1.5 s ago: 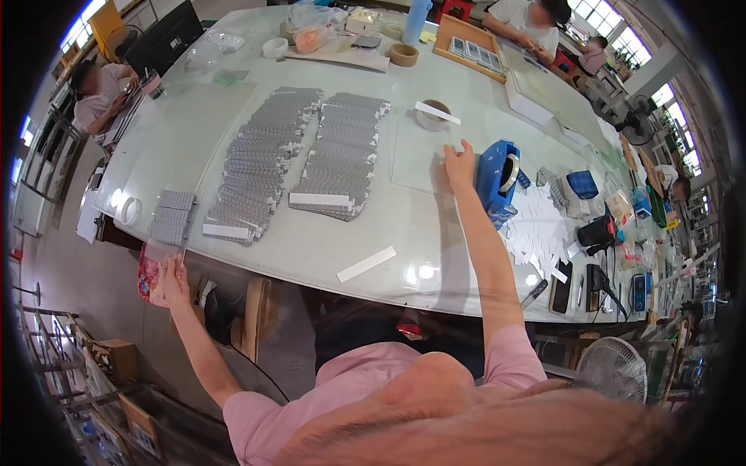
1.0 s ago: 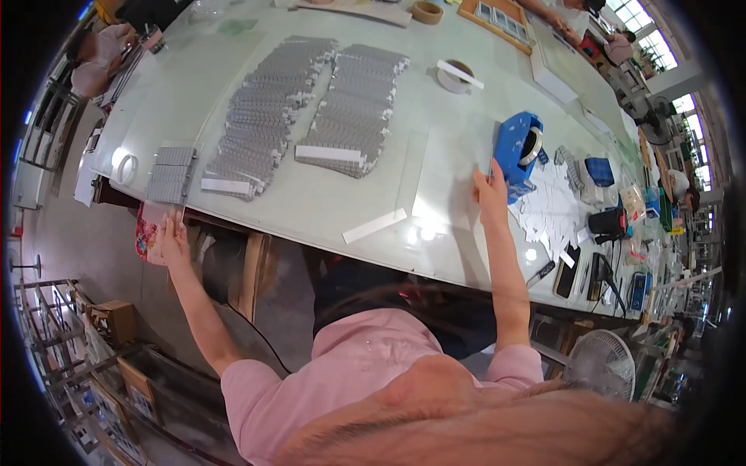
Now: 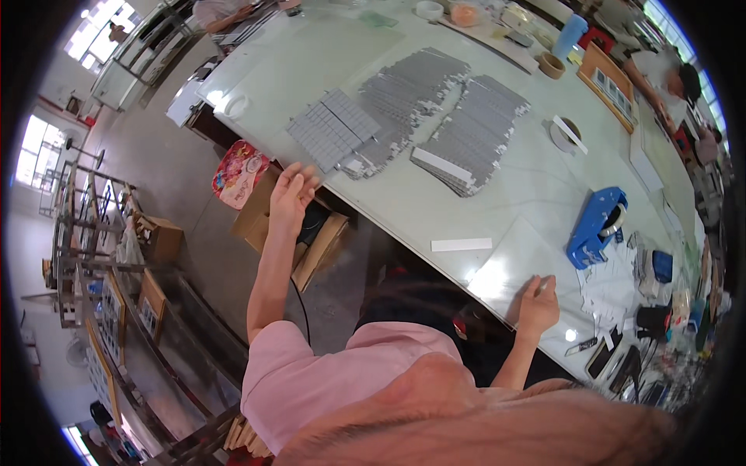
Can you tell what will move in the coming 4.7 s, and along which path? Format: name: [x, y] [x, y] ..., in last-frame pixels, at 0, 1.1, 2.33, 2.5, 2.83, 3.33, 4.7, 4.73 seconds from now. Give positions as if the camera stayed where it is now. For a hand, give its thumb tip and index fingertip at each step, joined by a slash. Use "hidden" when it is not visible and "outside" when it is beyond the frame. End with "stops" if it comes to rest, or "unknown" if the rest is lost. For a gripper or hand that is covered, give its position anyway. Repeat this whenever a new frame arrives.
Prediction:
clear plastic sheet: [518, 270] [532, 262] [532, 262] [532, 262] [532, 262] [532, 262] [480, 275] [478, 275]
clear plastic sheet: [328, 137] [510, 286] [511, 274] [510, 274] [514, 280] [513, 281] [528, 291] [530, 291]
set of gray tile strips on rods: [333, 129] [516, 283] [516, 266] [517, 265] [521, 272] [519, 274] [536, 283] [537, 283]
white paper strip: [462, 245] [462, 245] [462, 245] [462, 245] [469, 243] [422, 218] stops
left hand: [298, 176]/[298, 165] [470, 311]/[471, 297] [463, 294]/[479, 280] [467, 293]/[482, 281] [458, 272]/[468, 249] [416, 250]/[425, 224] [430, 280]/[440, 286] [425, 276]/[435, 283]
right hand: [538, 277]/[552, 277] [555, 294]/[541, 289] [564, 250]/[547, 252] [563, 251]/[546, 251] [567, 263]/[555, 264] [566, 261]/[550, 262] [580, 269]/[569, 269] [581, 270]/[570, 270]

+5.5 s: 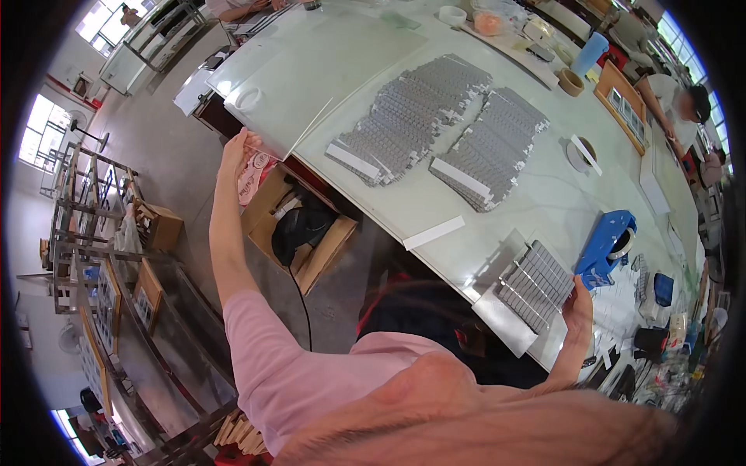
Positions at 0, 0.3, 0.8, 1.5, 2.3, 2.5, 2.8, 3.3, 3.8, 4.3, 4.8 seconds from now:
clear plastic sheet: [280, 120] [281, 116] [286, 109] [298, 103] stops
clear plastic sheet: [530, 295] [530, 282] [526, 260] [539, 219] [550, 200] [551, 199] [551, 200] [549, 199] [554, 196] [566, 194] [566, 194]
set of gray tile strips on rods: [537, 287] [537, 276] [531, 254] [542, 212] [552, 196] [552, 195] [553, 195] [551, 194] [555, 192] [567, 188] [566, 189]
left hand: [243, 127]/[252, 132] [257, 118]/[258, 131] [260, 108]/[242, 104] [574, 140]/[573, 139] [585, 142]/[579, 145] [582, 136]/[578, 136] [585, 138]/[579, 139] [585, 141]/[575, 143] [564, 140]/[565, 135] [526, 181]/[536, 169] [528, 183]/[537, 172]
right hand: [578, 274]/[567, 275] [578, 269]/[570, 268] [574, 244]/[562, 245] [582, 201]/[571, 202] [591, 183]/[578, 185] [591, 182]/[579, 183] [590, 182]/[578, 183] [590, 182]/[578, 182] [601, 188]/[587, 190] [581, 232]/[589, 219] [577, 230]/[584, 220]

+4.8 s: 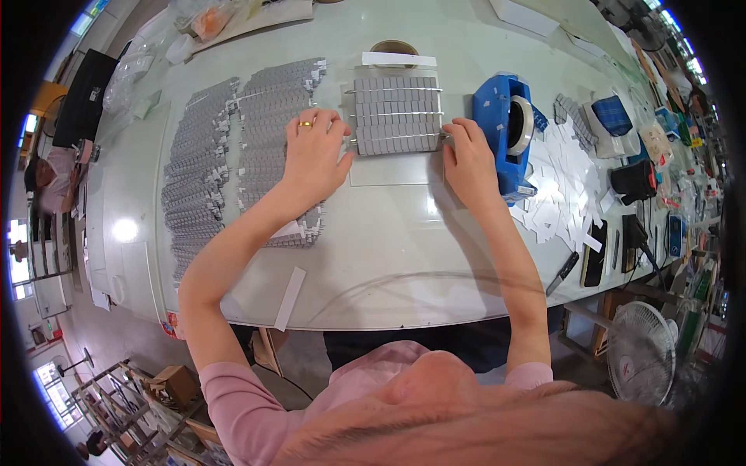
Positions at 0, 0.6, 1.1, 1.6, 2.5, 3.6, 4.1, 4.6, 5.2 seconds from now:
clear plastic sheet: [396, 128] [396, 128] [396, 128] [397, 126] [398, 149] [411, 302] [417, 301] [429, 276] [432, 288]
set of gray tile strips on rods: [397, 115] [396, 115] [396, 114] [397, 115] [399, 142] [414, 300] [422, 296] [440, 273] [439, 289]
left hand: [345, 153]/[345, 134] [345, 156]/[345, 136] [354, 133]/[324, 106] [342, 77]/[341, 91] [334, 109]/[345, 117] [330, 277]/[348, 252] [334, 269]/[354, 246] [329, 290]/[375, 273] [353, 252]/[382, 249]
right hand: [450, 146]/[449, 129] [456, 145]/[450, 128] [459, 78]/[447, 81] [434, 69]/[430, 79] [437, 88]/[437, 100] [478, 241]/[457, 252] [487, 245]/[467, 253] [513, 271]/[493, 267] [509, 319]/[487, 306]

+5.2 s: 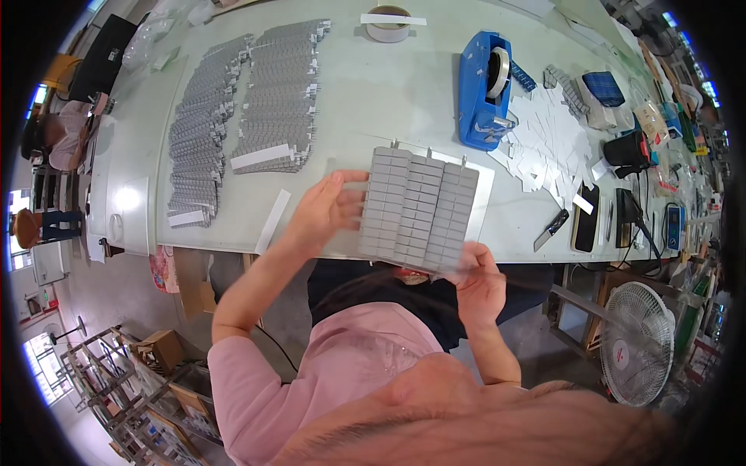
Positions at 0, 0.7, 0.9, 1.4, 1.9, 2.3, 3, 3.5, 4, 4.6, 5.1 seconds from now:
clear plastic sheet: [132, 221] [132, 221] [132, 221] [132, 221] [132, 221] [132, 221] [149, 207] [147, 236] [231, 269] [350, 254] [368, 250]
clear plastic sheet: [410, 211] [399, 224] [402, 209] [398, 162] [381, 136] [382, 119] [415, 110] [410, 109] [404, 113] [422, 203] [449, 213]
set of gray tile strips on rods: [417, 211] [402, 233] [405, 216] [399, 158] [381, 130] [383, 113] [413, 101] [411, 101] [406, 101] [429, 197] [449, 212]
left hand: [336, 170]/[365, 175] [389, 151]/[397, 175] [397, 141]/[398, 166] [397, 94]/[389, 114] [370, 72]/[371, 78] [353, 52]/[355, 50] [138, 236]/[139, 264] [144, 260]/[148, 251] [201, 294]/[213, 285] [320, 270]/[338, 266] [343, 253]/[361, 252]
right hand: [492, 258]/[469, 243] [456, 160]/[429, 179] [437, 138]/[416, 157] [432, 96]/[413, 114] [421, 74]/[405, 88] [420, 63]/[408, 74] [444, 66]/[428, 72] [443, 67]/[427, 75] [445, 72]/[438, 78] [500, 200]/[482, 188] [513, 228]/[492, 213]

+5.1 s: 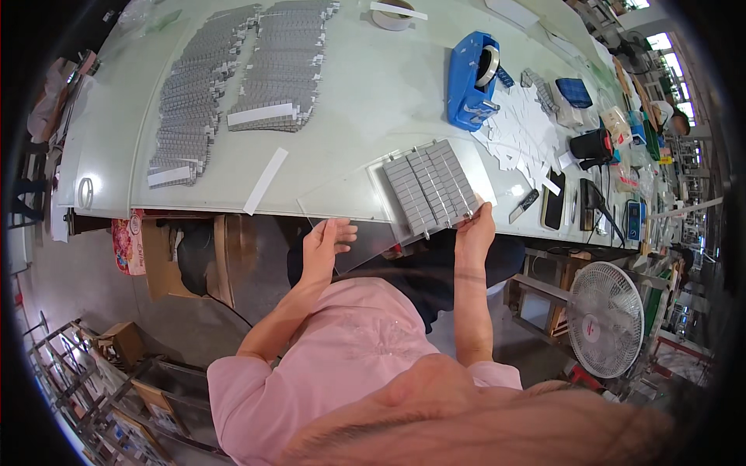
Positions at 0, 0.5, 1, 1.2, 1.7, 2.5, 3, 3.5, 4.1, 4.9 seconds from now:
clear plastic sheet: [430, 189] [420, 189] [416, 189] [414, 189] [410, 188] [404, 187] stops
set of gray tile strips on rods: [430, 188] [414, 190] [413, 191] [406, 192] [401, 192] [385, 197] [380, 200] [380, 202] [373, 206] [373, 205]
left hand: [330, 219]/[346, 221] [326, 218]/[337, 226] [324, 218]/[336, 227] [319, 217]/[332, 227] [318, 218]/[333, 225] [312, 218]/[334, 227] [305, 219]/[334, 228] stops
right hand: [490, 203]/[471, 190] [476, 207]/[458, 193] [471, 206]/[475, 191] [467, 205]/[471, 189] [465, 202]/[467, 189] [457, 202]/[459, 189] [453, 206]/[454, 194] stops

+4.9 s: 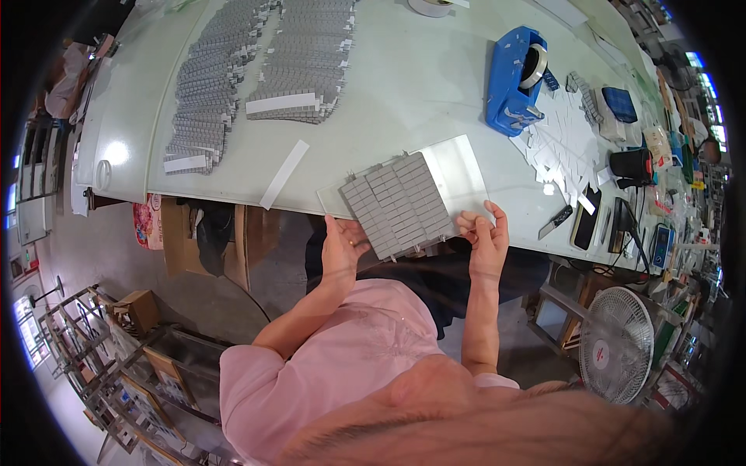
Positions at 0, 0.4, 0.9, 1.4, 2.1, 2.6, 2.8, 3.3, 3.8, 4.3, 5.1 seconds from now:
clear plastic sheet: [429, 192] [442, 194] [440, 187] [434, 182] [442, 185] [444, 181] [444, 182] [453, 182] [450, 181] [453, 181] [458, 182]
set of gray tile strips on rods: [397, 205] [411, 202] [413, 195] [402, 195] [407, 195] stops
left hand: [325, 215]/[354, 225] [329, 214]/[354, 222] [332, 211]/[349, 225] [346, 228]/[354, 223] stops
right hand: [481, 215]/[485, 201] [493, 215]/[496, 203] [495, 200]/[490, 190] [491, 194]/[484, 185] [497, 193]/[489, 184] stops

